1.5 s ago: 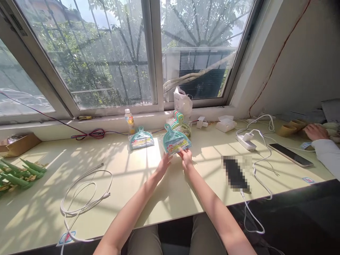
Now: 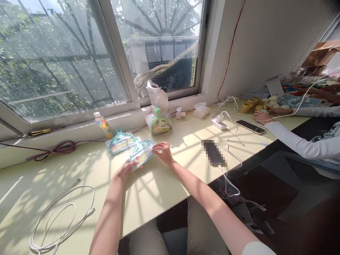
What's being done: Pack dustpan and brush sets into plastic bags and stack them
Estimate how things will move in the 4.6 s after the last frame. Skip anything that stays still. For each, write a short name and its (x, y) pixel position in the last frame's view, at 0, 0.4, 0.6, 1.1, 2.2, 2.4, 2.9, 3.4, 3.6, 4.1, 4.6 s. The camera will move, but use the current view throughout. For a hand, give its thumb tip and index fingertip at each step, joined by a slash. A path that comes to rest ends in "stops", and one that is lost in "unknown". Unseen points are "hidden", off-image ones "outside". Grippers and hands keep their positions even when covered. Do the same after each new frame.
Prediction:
bagged teal dustpan and brush set: (142, 152) (146, 148) (149, 144) (160, 131) (160, 126) stops
teal dustpan: (121, 143) (121, 143) (121, 143) (121, 143) (121, 143) (121, 143) (121, 143) (120, 147) (127, 160) (137, 159) (131, 154)
teal hand brush with blue bristles: (121, 142) (121, 142) (121, 142) (121, 142) (121, 142) (121, 142) (121, 142) (120, 146) (127, 159) (137, 158) (131, 153)
colourful paper label card: (122, 147) (122, 147) (122, 147) (122, 147) (122, 147) (122, 147) (122, 147) (121, 152) (130, 165) (139, 165) (135, 158)
clear plastic bag: (121, 144) (121, 144) (121, 144) (121, 144) (121, 144) (121, 144) (121, 144) (120, 148) (127, 161) (138, 160) (132, 155)
left hand: (139, 161)/(140, 157) (143, 160)/(143, 150) (147, 160)/(141, 147) (152, 140)/(153, 141) (151, 134)/(147, 131) unknown
right hand: (151, 151)/(151, 151) (154, 151)/(155, 144) (157, 148)/(159, 145) (168, 134)/(170, 134) (172, 126)/(174, 123) (173, 131)/(173, 128) (148, 160)/(148, 165) (152, 153)/(150, 158) (146, 168)/(139, 160) (154, 164)/(146, 168) (152, 160)/(148, 157)

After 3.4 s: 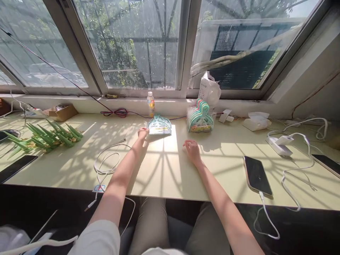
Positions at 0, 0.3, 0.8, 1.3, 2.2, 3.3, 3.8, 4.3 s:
teal dustpan: (159, 125) (163, 139) (171, 142) (168, 135) (176, 135) (171, 152) (183, 140) (173, 143)
teal hand brush with blue bristles: (159, 125) (163, 138) (171, 141) (168, 134) (176, 135) (171, 152) (182, 139) (173, 142)
colourful paper label card: (159, 130) (164, 144) (171, 148) (170, 140) (179, 143) (179, 155) (188, 145) (223, 142)
clear plastic bag: (159, 126) (163, 140) (171, 143) (168, 137) (175, 136) (154, 147) (144, 140) (136, 141)
left hand: (152, 129)/(150, 127) (156, 147)/(157, 142) (166, 139)/(170, 141) (160, 140)/(162, 135) (167, 143)/(173, 138) (160, 136)/(158, 131) (140, 129)/(129, 123) (164, 135)/(165, 137)
right hand: (186, 143)/(182, 146) (176, 153)/(173, 143) (184, 152)/(177, 153) (184, 148)/(181, 144) (182, 144)/(183, 139) (178, 152)/(178, 146) (189, 143)/(191, 140) (226, 136)/(234, 133)

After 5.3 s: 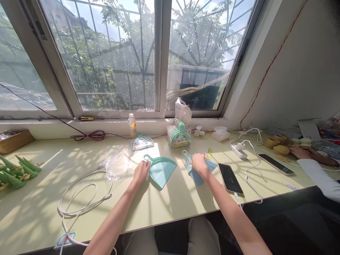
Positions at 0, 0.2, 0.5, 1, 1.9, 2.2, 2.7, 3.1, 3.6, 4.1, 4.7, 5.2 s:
teal dustpan: (161, 171) (163, 172) (169, 173) (168, 174) (160, 165) (157, 161) (157, 162) (152, 160) (152, 157) (150, 155) (152, 155) (154, 157)
teal hand brush with blue bristles: (198, 169) (196, 168) (186, 166) (168, 173) (158, 167) (157, 161) (157, 162) (152, 159) (151, 156) (149, 154) (151, 154) (153, 155)
colourful paper label card: (208, 154) (208, 154) (208, 154) (208, 154) (208, 154) (200, 177) (176, 240) (181, 141) (158, 159) (157, 156) (162, 159) (160, 160)
left hand: (150, 163)/(150, 168) (152, 163)/(150, 168) (156, 171)/(157, 171) (152, 167)/(154, 157) (154, 159)/(152, 154) (154, 160)/(153, 156) (155, 162)/(153, 155) (152, 160)/(150, 156) (155, 163)/(150, 153) (154, 162)/(148, 152) (155, 162)/(150, 152) (156, 166)/(151, 153)
right hand: (191, 161)/(192, 162) (192, 164)/(192, 163) (180, 161)/(181, 161) (162, 167)/(165, 166) (155, 158)/(156, 161) unknown

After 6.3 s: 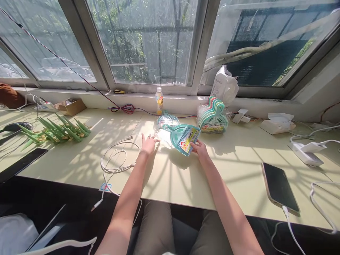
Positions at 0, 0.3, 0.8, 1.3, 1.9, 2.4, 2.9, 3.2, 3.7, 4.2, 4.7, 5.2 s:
teal dustpan: (183, 138) (182, 140) (185, 139) (174, 144) (178, 141) (176, 140) (184, 137) (185, 136) (185, 133) (190, 134) stops
teal hand brush with blue bristles: (182, 137) (181, 138) (183, 137) (173, 143) (177, 140) (175, 138) (183, 135) (184, 134) (185, 132) (189, 134) stops
colourful paper label card: (189, 141) (188, 142) (190, 141) (180, 146) (183, 143) (180, 144) (185, 142) (184, 141) (187, 145) (191, 145) stops
clear plastic bag: (155, 138) (149, 138) (150, 136) (143, 134) (157, 124) (169, 124) (176, 129) (180, 130) (183, 130) (190, 134) stops
left hand: (158, 147)/(158, 141) (159, 140)/(160, 137) (159, 143)/(162, 142) (149, 142)/(151, 140) (156, 137)/(162, 133) (164, 137)/(162, 129) (176, 138)/(176, 133) (175, 137)/(178, 135) (181, 143)/(178, 140) (185, 144)/(181, 140) (184, 147)/(181, 141) (185, 147)/(181, 140)
right hand: (189, 143)/(191, 141) (187, 144)/(190, 142) (190, 142)/(192, 140) (181, 148)/(182, 145) (184, 144)/(185, 143) (180, 145)/(182, 144) (184, 144)/(187, 143) (185, 144)/(188, 142) (186, 142)/(187, 140) (196, 139)/(204, 137) (198, 139)/(202, 140) (201, 138)/(201, 140)

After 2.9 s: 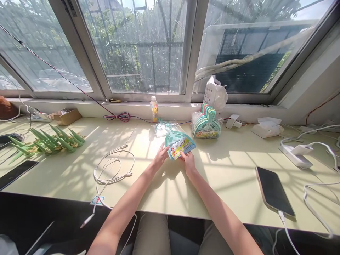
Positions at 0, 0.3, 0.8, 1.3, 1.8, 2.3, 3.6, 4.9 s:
teal hand brush with blue bristles: (177, 142) (179, 140) (180, 138) (184, 140) (183, 141) (185, 141) (178, 142) (179, 142)
colourful paper label card: (180, 149) (178, 147) (182, 152) (186, 151) (185, 152) (186, 152) (181, 149) (181, 149)
clear plastic bag: (170, 136) (174, 137) (177, 137) (184, 140) (184, 142) (185, 142) (179, 144) (180, 146)
left hand: (170, 145)/(171, 139) (169, 144)/(173, 142) (176, 149)/(173, 146) (179, 151)/(176, 146) (179, 153)/(176, 147) (179, 154)/(176, 146) (168, 142)/(171, 140) (175, 148)/(173, 145)
right hand: (179, 150)/(182, 149) (180, 150)/(183, 148) (181, 148)/(182, 146) (190, 144)/(199, 142) (192, 145)/(197, 146) (195, 143)/(196, 146) (182, 149)/(188, 146) (181, 151)/(187, 146)

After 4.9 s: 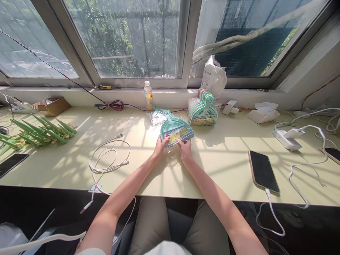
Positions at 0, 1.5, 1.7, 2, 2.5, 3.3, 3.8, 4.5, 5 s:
teal dustpan: (175, 131) (166, 134) (168, 133) (169, 133) (176, 127) (205, 115) stops
teal hand brush with blue bristles: (175, 130) (166, 132) (168, 132) (169, 131) (176, 126) (205, 114) stops
colourful paper label card: (177, 137) (165, 138) (167, 138) (168, 139) (175, 132) (204, 121) stops
clear plastic bag: (175, 134) (166, 135) (168, 134) (169, 134) (175, 128) (205, 116) stops
bagged teal dustpan and brush set: (158, 118) (158, 118) (158, 118) (158, 118) (158, 118) (158, 118) (158, 118) (159, 117) (162, 140)
left hand: (171, 136)/(169, 133) (155, 140)/(157, 136) (158, 141)/(159, 137) (162, 142)/(162, 133) (171, 139)/(160, 126) (193, 124)/(193, 121) (193, 122)/(188, 116) (160, 122)/(158, 118) (156, 137)/(152, 132)
right hand: (177, 139)/(183, 134) (176, 136)/(174, 137) (178, 134)/(177, 135) (180, 134)/(184, 126) (185, 131)/(186, 130) (216, 124)/(216, 122) (214, 121)/(216, 118) (199, 133)/(201, 125) (171, 152)/(167, 146)

